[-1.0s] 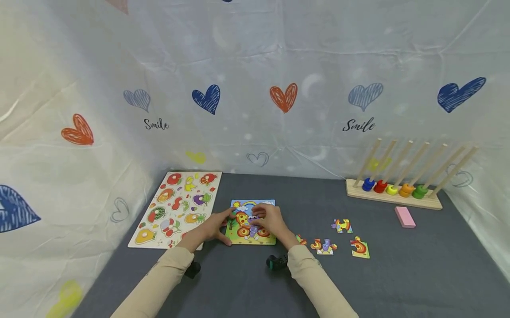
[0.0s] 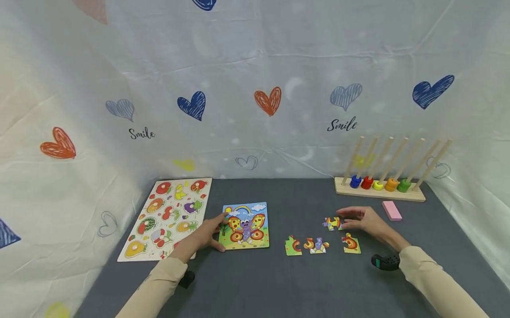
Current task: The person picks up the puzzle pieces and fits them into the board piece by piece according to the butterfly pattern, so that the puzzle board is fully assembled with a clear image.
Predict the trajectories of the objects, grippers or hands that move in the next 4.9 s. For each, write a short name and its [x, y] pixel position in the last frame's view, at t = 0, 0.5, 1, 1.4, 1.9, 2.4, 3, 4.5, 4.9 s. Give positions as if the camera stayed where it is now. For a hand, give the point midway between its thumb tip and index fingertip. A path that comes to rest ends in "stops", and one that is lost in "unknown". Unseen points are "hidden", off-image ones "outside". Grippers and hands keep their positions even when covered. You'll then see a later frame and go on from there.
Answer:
yellow and purple upper-wing puzzle piece: [333, 223] [335, 224] [338, 220] [324, 219] [303, 221] [276, 220] [259, 221] stops
right hand: [339, 219] [338, 223] [343, 220] [330, 219] [308, 219] [280, 219] [260, 220] stops

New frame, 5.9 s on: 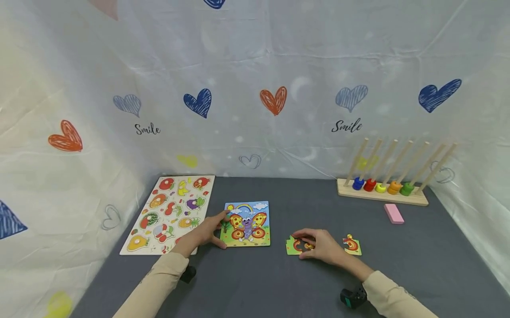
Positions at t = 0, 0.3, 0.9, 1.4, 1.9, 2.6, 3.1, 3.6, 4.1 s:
green corner puzzle piece: [294, 246] [294, 246] [278, 237] [254, 233] [234, 234] stops
right hand: [294, 246] [292, 246] [278, 237] [255, 233] [236, 234] [230, 235] [231, 233] [230, 237] [266, 232]

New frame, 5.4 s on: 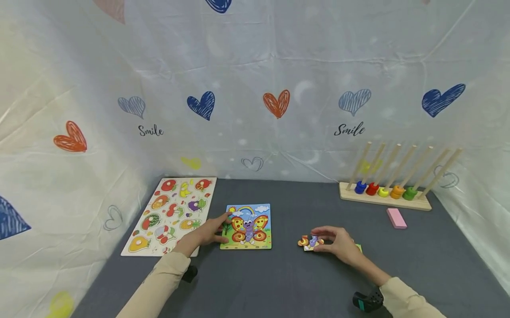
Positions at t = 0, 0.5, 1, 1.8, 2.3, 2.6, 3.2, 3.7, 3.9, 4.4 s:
purple butterfly-body puzzle piece: [312, 242] [288, 239] [262, 238] [249, 236] stops
right hand: [311, 241] [289, 237] [264, 235] [243, 235] [243, 235] [243, 234] [276, 225] [321, 228] [336, 230] [358, 239]

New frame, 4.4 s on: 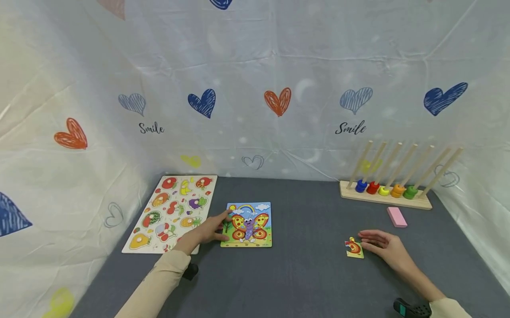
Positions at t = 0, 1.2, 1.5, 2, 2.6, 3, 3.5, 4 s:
yellow-green corner puzzle piece with orange wing: [355, 249] [326, 239] [310, 238] [283, 234] [263, 234] stops
right hand: [358, 238] [330, 238] [314, 237] [286, 234] [265, 234] [262, 234] stops

